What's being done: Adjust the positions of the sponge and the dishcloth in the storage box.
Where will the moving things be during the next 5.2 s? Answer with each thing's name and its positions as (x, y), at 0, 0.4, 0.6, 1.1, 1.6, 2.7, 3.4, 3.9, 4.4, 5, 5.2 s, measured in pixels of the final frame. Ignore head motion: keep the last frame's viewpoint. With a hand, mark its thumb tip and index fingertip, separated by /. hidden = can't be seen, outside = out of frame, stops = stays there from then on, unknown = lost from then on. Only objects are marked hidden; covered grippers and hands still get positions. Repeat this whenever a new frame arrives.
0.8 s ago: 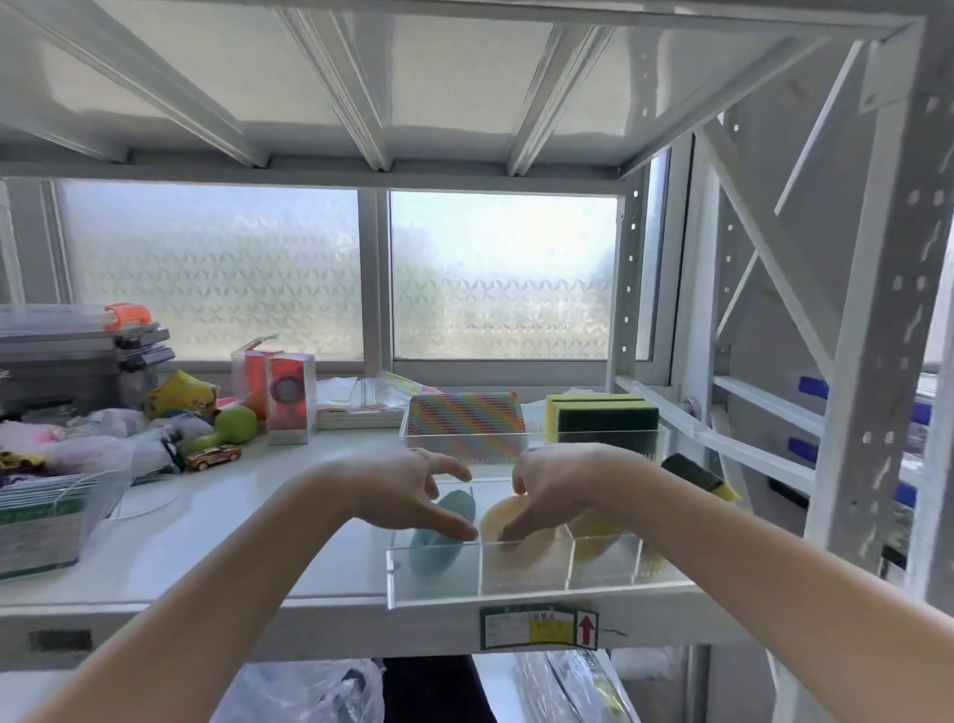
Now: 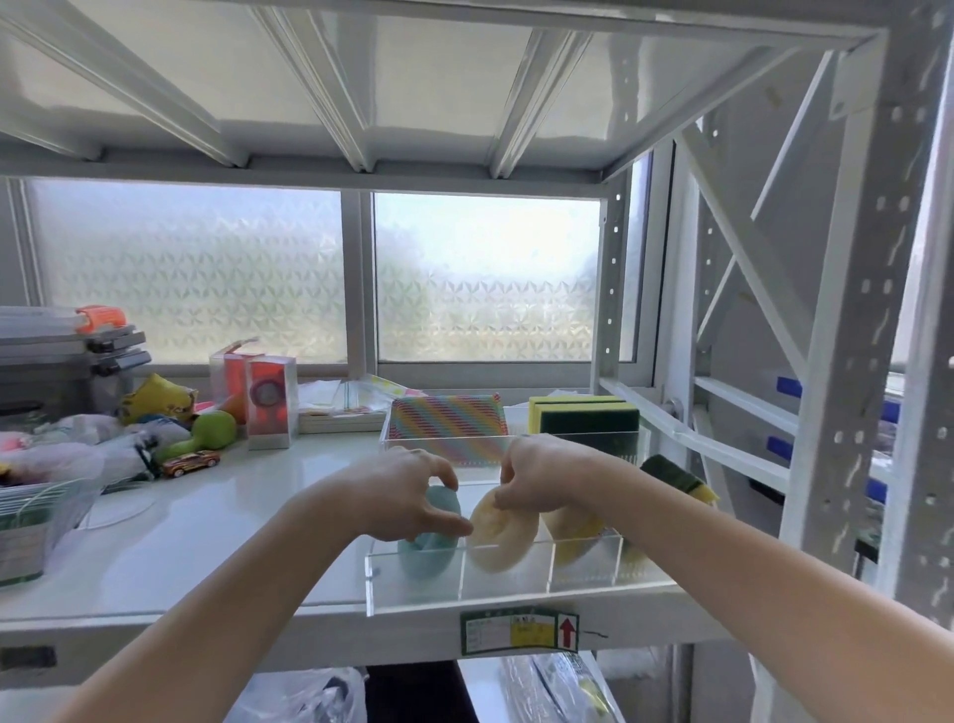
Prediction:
left hand: (479, 526)/(462, 484) (480, 519)/(470, 479) (485, 524)/(471, 483) (484, 529)/(464, 488) (478, 525)/(469, 481) (641, 516)/(639, 437) (448, 406)/(436, 360) (437, 429)/(437, 403) (438, 424)/(440, 394) (435, 428)/(441, 386) (435, 433)/(442, 393)
right hand: (489, 495)/(500, 481) (490, 493)/(503, 480) (490, 495)/(501, 482) (488, 499)/(501, 485) (490, 495)/(499, 478) (672, 460)/(689, 446) (568, 425)/(554, 378) (578, 425)/(554, 394) stops

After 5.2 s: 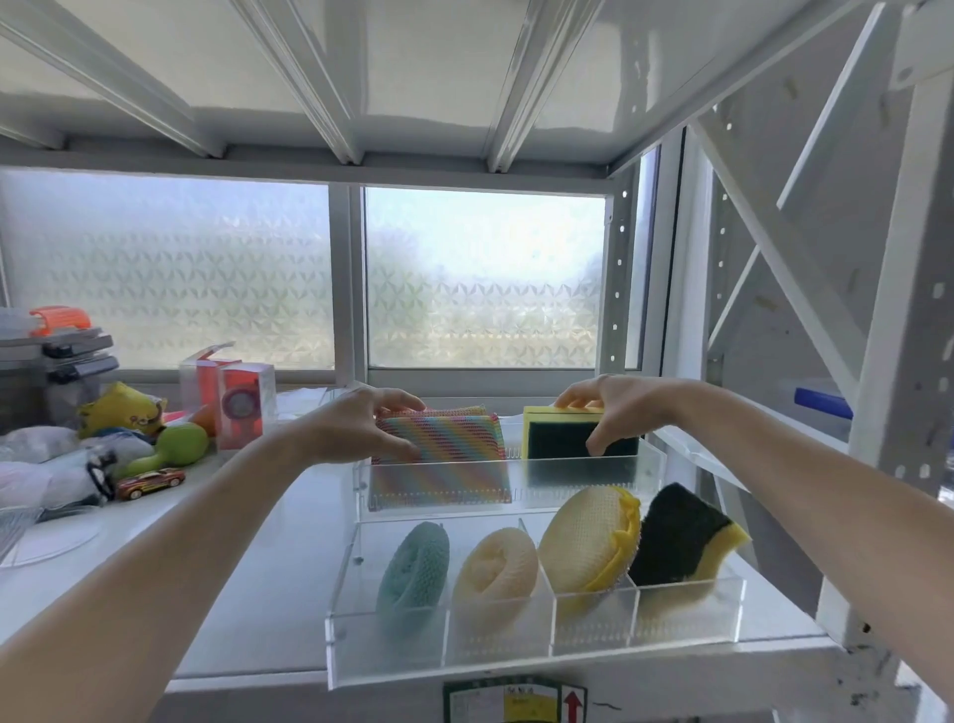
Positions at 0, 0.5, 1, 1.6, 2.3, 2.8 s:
left hand: (420, 454)/(429, 408) (424, 456)/(431, 418) (418, 431)/(436, 413) (408, 428)/(433, 405) (397, 432)/(423, 408) (396, 432)/(425, 410)

